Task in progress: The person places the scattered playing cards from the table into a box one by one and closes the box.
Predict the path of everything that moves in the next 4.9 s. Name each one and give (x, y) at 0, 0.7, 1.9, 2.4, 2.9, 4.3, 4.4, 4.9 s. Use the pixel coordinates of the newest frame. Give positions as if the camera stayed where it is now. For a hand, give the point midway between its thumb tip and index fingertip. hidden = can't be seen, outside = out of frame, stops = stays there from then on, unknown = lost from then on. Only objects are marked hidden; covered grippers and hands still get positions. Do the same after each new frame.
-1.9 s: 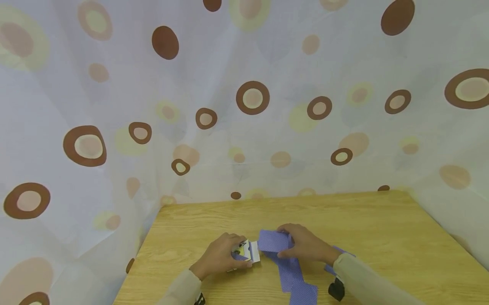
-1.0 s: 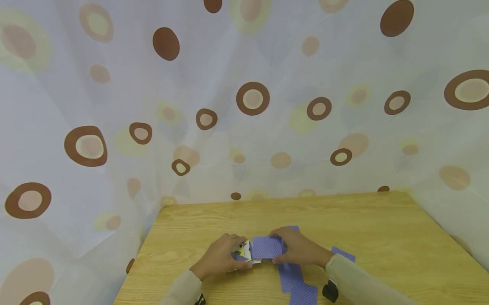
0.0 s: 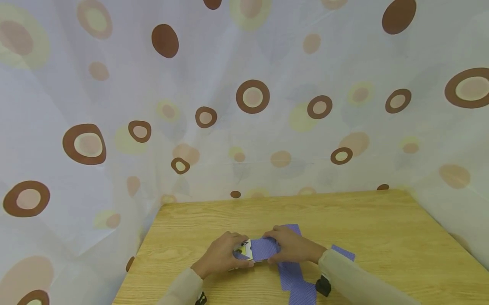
blue-backed playing card: (284, 256) (284, 256) (284, 256) (284, 256) (282, 249) (286, 245) (286, 245) (291, 243)
right hand: (269, 246) (263, 246) (266, 236) (282, 237) (282, 242) (292, 240) stops

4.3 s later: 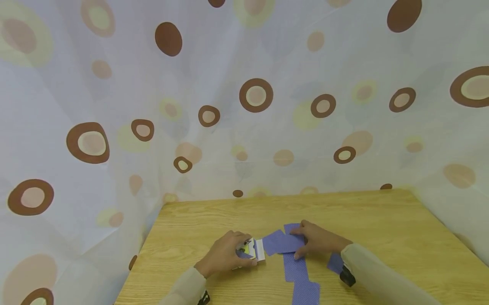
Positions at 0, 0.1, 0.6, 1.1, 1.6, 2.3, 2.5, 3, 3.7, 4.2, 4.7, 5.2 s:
blue-backed playing card: (290, 244) (290, 244) (294, 242) (294, 241) (294, 240) (293, 241) (292, 240) (291, 240) (289, 237) (288, 237) (282, 240) (278, 244)
right hand: (295, 239) (295, 240) (297, 239) (297, 238) (298, 238) (298, 237) (297, 237) (295, 237) (293, 234) (292, 234) (287, 237) (282, 241)

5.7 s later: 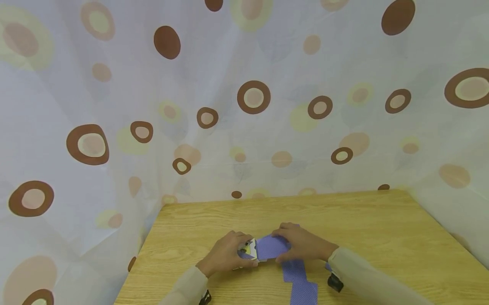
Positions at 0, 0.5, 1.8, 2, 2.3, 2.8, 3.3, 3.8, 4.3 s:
blue-backed playing card: (273, 247) (268, 249) (264, 250) (263, 250) (263, 249) (260, 249) hidden hidden hidden
right hand: (277, 244) (272, 245) (263, 248) (263, 247) (267, 244) (265, 246) (265, 241) (275, 234) (288, 232)

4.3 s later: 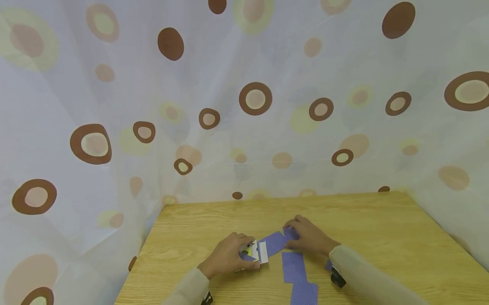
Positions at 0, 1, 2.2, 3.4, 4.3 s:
blue-backed playing card: (292, 234) (299, 228) (300, 227) (298, 227) (293, 229)
right hand: (288, 233) (304, 229) (306, 228) (303, 227) (299, 229)

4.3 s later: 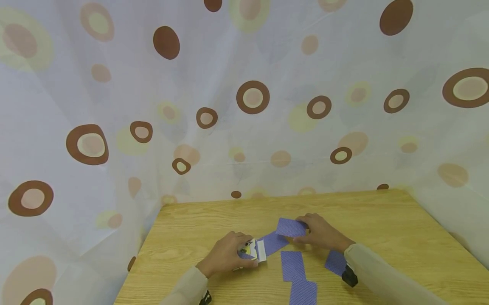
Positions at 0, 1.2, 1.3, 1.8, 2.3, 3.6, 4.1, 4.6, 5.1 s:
blue-backed playing card: (292, 228) (284, 231) (284, 232) (281, 235) (278, 239) (272, 247) (269, 249) (266, 249) (265, 249)
right hand: (298, 228) (291, 230) (290, 230) (287, 234) (285, 237) (278, 244) (274, 244) (271, 244) (266, 246)

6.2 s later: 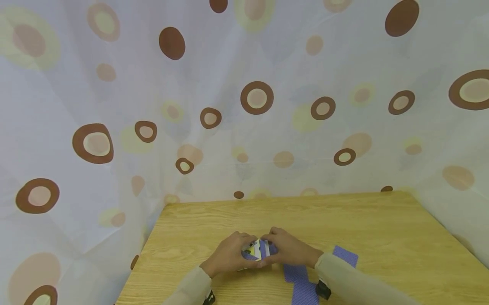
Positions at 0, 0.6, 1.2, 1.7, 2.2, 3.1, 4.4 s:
right hand: (264, 247) (267, 243) (268, 246) (292, 241) (318, 250) (335, 251) (348, 253)

